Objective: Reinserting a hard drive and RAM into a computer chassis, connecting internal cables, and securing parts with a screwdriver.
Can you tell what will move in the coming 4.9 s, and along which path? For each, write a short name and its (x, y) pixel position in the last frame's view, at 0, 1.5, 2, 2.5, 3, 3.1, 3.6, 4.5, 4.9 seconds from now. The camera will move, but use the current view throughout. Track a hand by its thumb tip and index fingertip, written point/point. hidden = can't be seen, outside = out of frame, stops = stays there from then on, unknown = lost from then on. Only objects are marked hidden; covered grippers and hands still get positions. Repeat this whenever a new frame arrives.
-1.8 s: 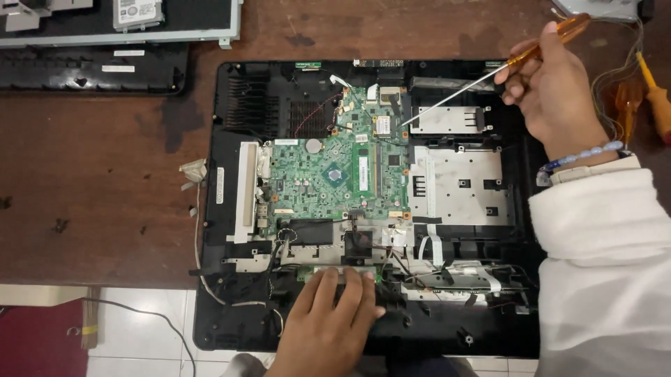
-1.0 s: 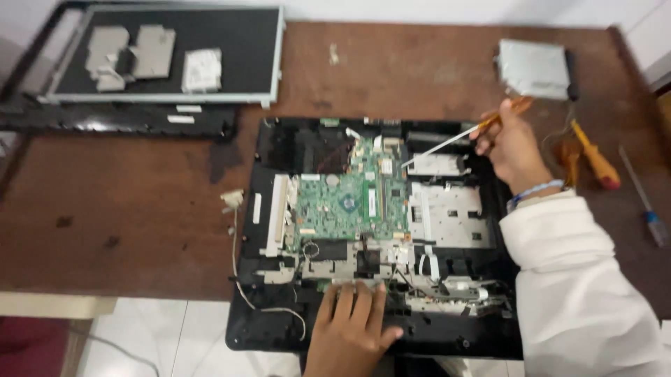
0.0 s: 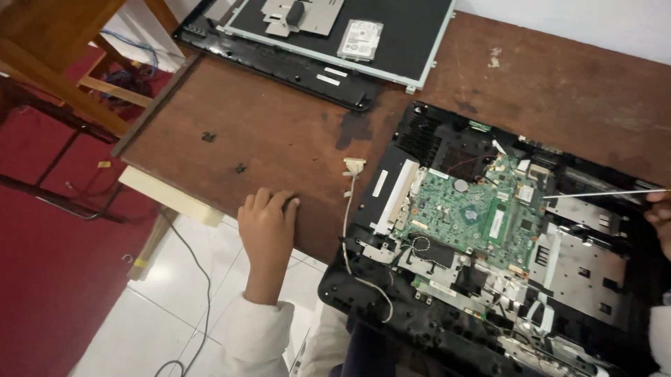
long screwdriver with amber handle: (634, 193) outside outside outside outside outside outside (613, 301) (601, 294)
left hand: (294, 196)/(291, 194) (495, 306)/(485, 328) (496, 304)/(487, 326) (508, 313)/(496, 334) (509, 325)/(498, 341) (509, 330)/(499, 343) (524, 355)/(526, 358) (503, 309)/(516, 299) (500, 306)/(509, 296)
right hand: outside/(665, 177) outside outside outside outside outside outside (581, 298)/(587, 292) (569, 292)/(582, 285)

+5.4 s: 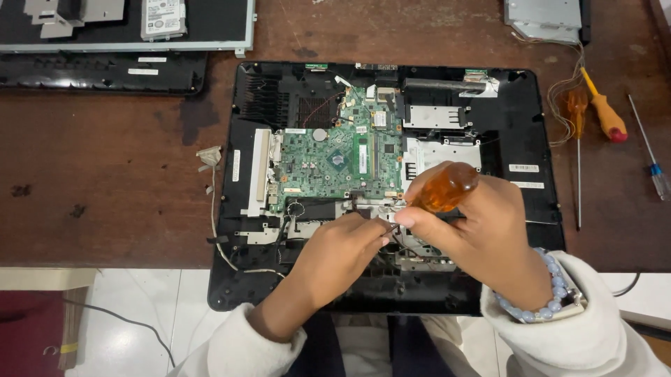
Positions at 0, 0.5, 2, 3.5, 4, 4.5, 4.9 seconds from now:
long screwdriver with amber handle: (426, 203) (419, 218) (492, 219) (511, 334) (538, 283) (370, 236) (323, 208)
left hand: (382, 240)/(380, 238) (383, 239)/(377, 242) (155, 222)/(146, 218) (345, 282)/(351, 298) (316, 284)/(330, 290) (311, 266)/(310, 261) (306, 249)/(303, 250)
right hand: (401, 215)/(412, 202) (376, 236)/(400, 228) (458, 216)/(458, 227) (565, 356)/(526, 316) (508, 234)/(492, 221) (320, 262)/(318, 256) (295, 238)/(305, 237)

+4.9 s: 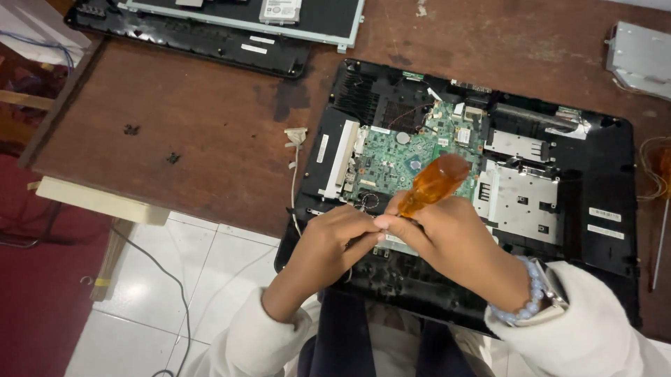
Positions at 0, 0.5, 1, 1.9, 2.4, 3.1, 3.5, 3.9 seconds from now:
long screwdriver with amber handle: (413, 201) (413, 199) (413, 197) (409, 203) (399, 218) (392, 214) (404, 218) (630, 135)
left hand: (382, 237)/(379, 237) (377, 234)/(380, 235) (379, 235)/(381, 234) (379, 238)/(382, 231) (383, 246)/(382, 234) (378, 239)/(393, 218) (385, 241)/(384, 236) (370, 216)/(362, 192)
right hand: (383, 222)/(386, 225) (377, 212)/(383, 219) (377, 213)/(383, 219) (386, 224)/(381, 218) (373, 239)/(390, 231) (381, 236)/(364, 219) (375, 233)/(393, 234) (543, 172)/(540, 188)

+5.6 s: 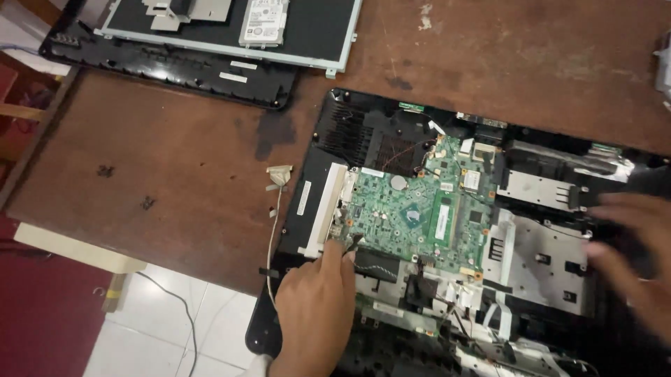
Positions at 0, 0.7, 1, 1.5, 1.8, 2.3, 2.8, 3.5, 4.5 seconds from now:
thin black cable: hidden hidden hidden hidden hidden (340, 271) (334, 284) (328, 274) (343, 257)
twisted black and white wire: (375, 267) (372, 258) (377, 256) (383, 266) (389, 270) (370, 287) (371, 320) stops
left hand: (349, 256)/(340, 267) (357, 239)/(349, 258) (350, 235)/(352, 261) (350, 242)/(351, 260) (353, 239)/(356, 255) (339, 286)/(332, 262) (330, 310)/(314, 301) (320, 270)/(320, 278) (355, 305)/(348, 308)
right hand: (592, 246)/(597, 212) (377, 283)/(366, 237) (377, 270)/(370, 229) (375, 282)/(365, 235) (385, 285)/(370, 238) (399, 273)/(394, 266) (388, 275)/(380, 255) (332, 285)/(334, 278) (329, 240)/(323, 243)

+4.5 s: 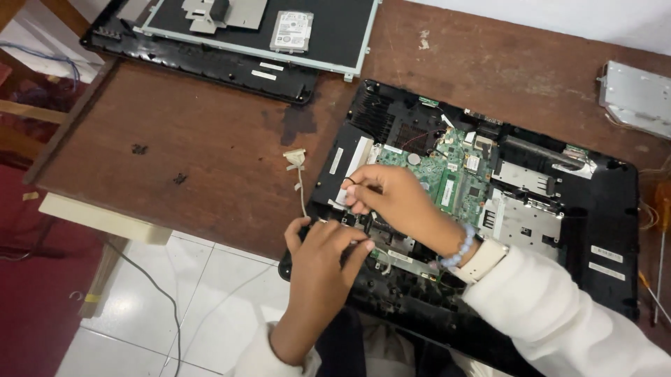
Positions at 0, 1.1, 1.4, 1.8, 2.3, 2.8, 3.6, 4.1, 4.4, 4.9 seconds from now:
thin black cable: (362, 204) (382, 190) (396, 176) (409, 197) (376, 199) (378, 202) (403, 206) (412, 205) (411, 204) (425, 201)
left hand: (369, 243)/(363, 246) (380, 232)/(383, 232) (353, 216)/(353, 224) (386, 222)/(374, 213) (387, 202)/(394, 209) (379, 210)/(367, 216) (404, 232)/(380, 223) (398, 222)/(397, 224) (398, 218)/(392, 232) (396, 210)/(389, 212)
right hand: (351, 190)/(345, 194) (386, 173)/(386, 199) (444, 135)/(437, 141) (489, 218)/(489, 211) (439, 206)/(435, 147) (404, 213)/(401, 216) (415, 200)/(406, 205) (402, 215)/(402, 241) (410, 210)/(408, 224) (485, 203)/(489, 227)

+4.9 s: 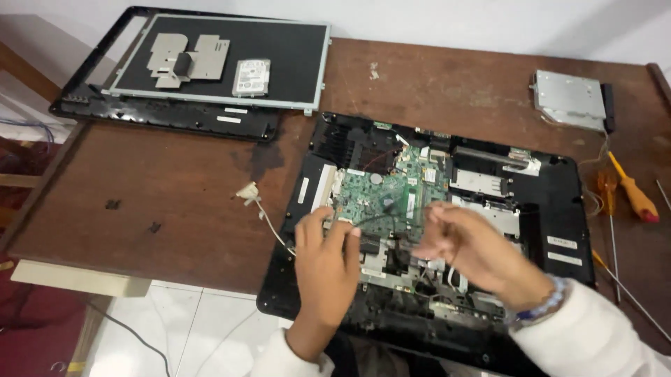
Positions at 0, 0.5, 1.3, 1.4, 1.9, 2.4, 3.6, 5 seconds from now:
thin black cable: (380, 218) (396, 215) (352, 220) (354, 224) (354, 218) (355, 220) (356, 222) (409, 243)
left hand: (353, 230)/(350, 233) (356, 234)/(341, 229) (355, 244)/(341, 233) (361, 239)/(343, 230) (346, 234)/(338, 240) (340, 232)/(340, 231) (348, 231)/(345, 224) (352, 217)/(344, 238)
right hand: (433, 212)/(439, 235) (474, 218)/(471, 178) (356, 212)/(356, 221) (358, 211)/(356, 220) (358, 214)/(358, 218) (358, 219)/(351, 215) (358, 215)/(354, 216) (440, 282)/(441, 280)

